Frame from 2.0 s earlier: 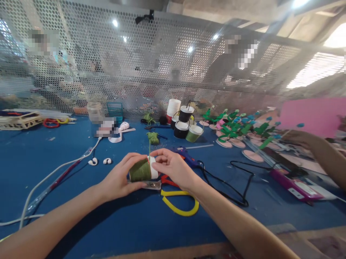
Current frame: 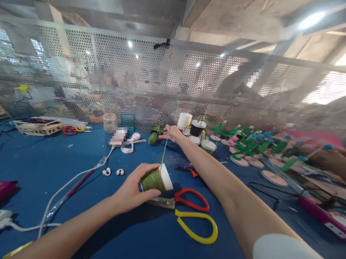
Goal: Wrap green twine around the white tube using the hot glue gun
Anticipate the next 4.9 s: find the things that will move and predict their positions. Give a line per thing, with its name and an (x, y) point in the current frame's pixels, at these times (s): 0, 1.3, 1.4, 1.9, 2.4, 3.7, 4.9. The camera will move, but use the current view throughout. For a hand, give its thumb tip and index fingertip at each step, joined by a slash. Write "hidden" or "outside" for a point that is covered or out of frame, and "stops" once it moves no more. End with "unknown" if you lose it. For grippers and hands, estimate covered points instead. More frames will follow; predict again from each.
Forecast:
white cup wrapped in green twine: (157, 180) (155, 177) (152, 175) (151, 174) (151, 175) (163, 188) (168, 197)
ball of green twine: (153, 138) (138, 130) (138, 130) (137, 132) (141, 112) (156, 139) (156, 139)
left hand: (159, 190)/(160, 166) (158, 188)/(159, 163) (156, 186)/(156, 161) (154, 186)/(153, 161) (156, 187)/(156, 163) (164, 201)/(166, 172) (166, 209)/(173, 186)
right hand: (157, 128)/(158, 127) (148, 129)/(149, 128) (141, 130)/(142, 127) (135, 133)/(136, 131) (139, 116)/(138, 117) (171, 183)/(173, 190) (187, 174)/(165, 180)

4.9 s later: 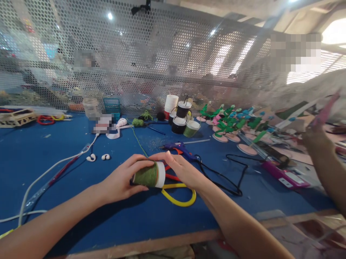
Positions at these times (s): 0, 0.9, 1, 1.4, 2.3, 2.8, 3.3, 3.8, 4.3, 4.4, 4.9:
white cup wrapped in green twine: (150, 175) (151, 177) (151, 178) (151, 178) (147, 170) (144, 163) (140, 160) stops
blue hot glue gun: (181, 149) (181, 149) (181, 149) (181, 149) (181, 149) (178, 144) (178, 145) (175, 157) stops
left hand: (148, 186)/(154, 165) (150, 190)/(154, 162) (150, 190)/(154, 161) (147, 189)/(155, 166) (147, 182)/(150, 158) (144, 173)/(145, 151) (141, 168)/(140, 149) stops
right hand: (165, 151)/(147, 160) (169, 146)/(147, 158) (168, 145)/(147, 155) (166, 147)/(147, 160) (177, 138)/(172, 141) (182, 150)/(181, 145) (171, 154)/(173, 156) (171, 164)/(170, 162) (173, 164)/(171, 163) stops

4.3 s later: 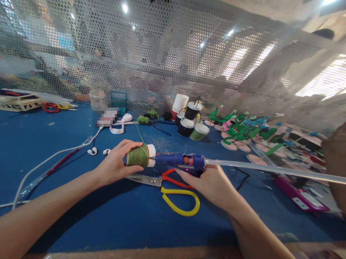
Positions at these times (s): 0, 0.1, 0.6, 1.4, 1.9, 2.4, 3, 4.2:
left hand: (141, 165)/(143, 145) (141, 165)/(143, 146) (141, 166)/(144, 147) (139, 166)/(149, 151) (136, 166)/(149, 153) (137, 165)/(150, 153) (140, 166)/(147, 150) (140, 164)/(143, 145)

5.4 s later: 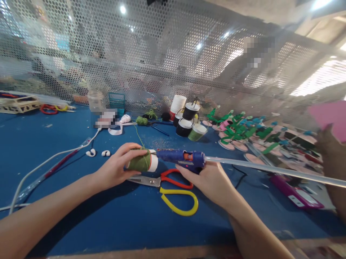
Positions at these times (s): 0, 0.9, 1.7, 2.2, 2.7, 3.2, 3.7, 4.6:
white cup wrapped in green twine: (143, 161) (139, 156) (146, 165) (152, 176) (154, 179) (155, 183) (152, 176) (152, 183)
blue hot glue gun: (182, 157) (177, 163) (179, 145) (197, 156) stops
left hand: (137, 167)/(147, 153) (139, 165)/(142, 146) (140, 170)/(151, 158) (144, 179)/(159, 173) (144, 184)/(158, 176) (143, 187)/(162, 182) (148, 188)/(154, 162) (152, 197)/(153, 169)
right hand: (178, 165)/(176, 164) (176, 171)/(174, 170) (178, 147)/(185, 155) (155, 144)/(147, 168) (155, 150)/(153, 162) (148, 166)/(149, 164) (161, 146)/(164, 151) (171, 137)/(174, 146)

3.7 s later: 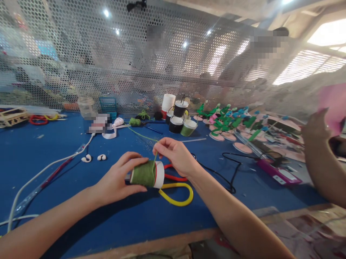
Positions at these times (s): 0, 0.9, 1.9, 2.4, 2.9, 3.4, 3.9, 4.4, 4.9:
white cup wrapped in green twine: (148, 174) (149, 181) (151, 180) (151, 178) (151, 177) (151, 176) (150, 174) (144, 159) (142, 164)
left hand: (145, 186)/(148, 161) (150, 193)/(149, 167) (148, 197)/(151, 167) (148, 194)/(151, 165) (146, 192)/(151, 166) (146, 189)/(152, 168) (143, 181)/(150, 169) (142, 175)/(140, 152) (142, 174)/(142, 152)
right hand: (153, 145)/(156, 150) (161, 136)/(165, 143) (151, 144)/(157, 150) (149, 148)/(156, 153) (148, 152)/(154, 157) (145, 156)/(154, 159) (149, 148)/(151, 157) (147, 155)/(154, 160) (143, 169)/(142, 163)

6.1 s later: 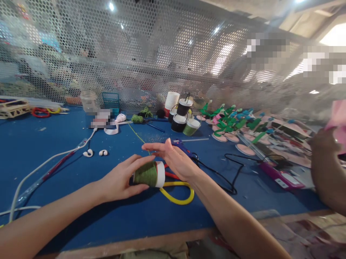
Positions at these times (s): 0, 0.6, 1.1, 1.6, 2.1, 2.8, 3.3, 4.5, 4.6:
white cup wrapped in green twine: (149, 174) (145, 164) (143, 160) (139, 156) (137, 154) (138, 155) stops
blue hot glue gun: (182, 147) (182, 147) (175, 144) (176, 135) (176, 150) (175, 152) stops
left hand: (145, 184)/(154, 158) (145, 171)/(145, 152) (144, 168)/(143, 150) (138, 163)/(141, 145) stops
right hand: (167, 138)/(144, 148) (176, 129)/(172, 135) (182, 151)/(182, 151) (173, 146)/(175, 146) (170, 159)/(173, 164) (170, 161)/(169, 164) stops

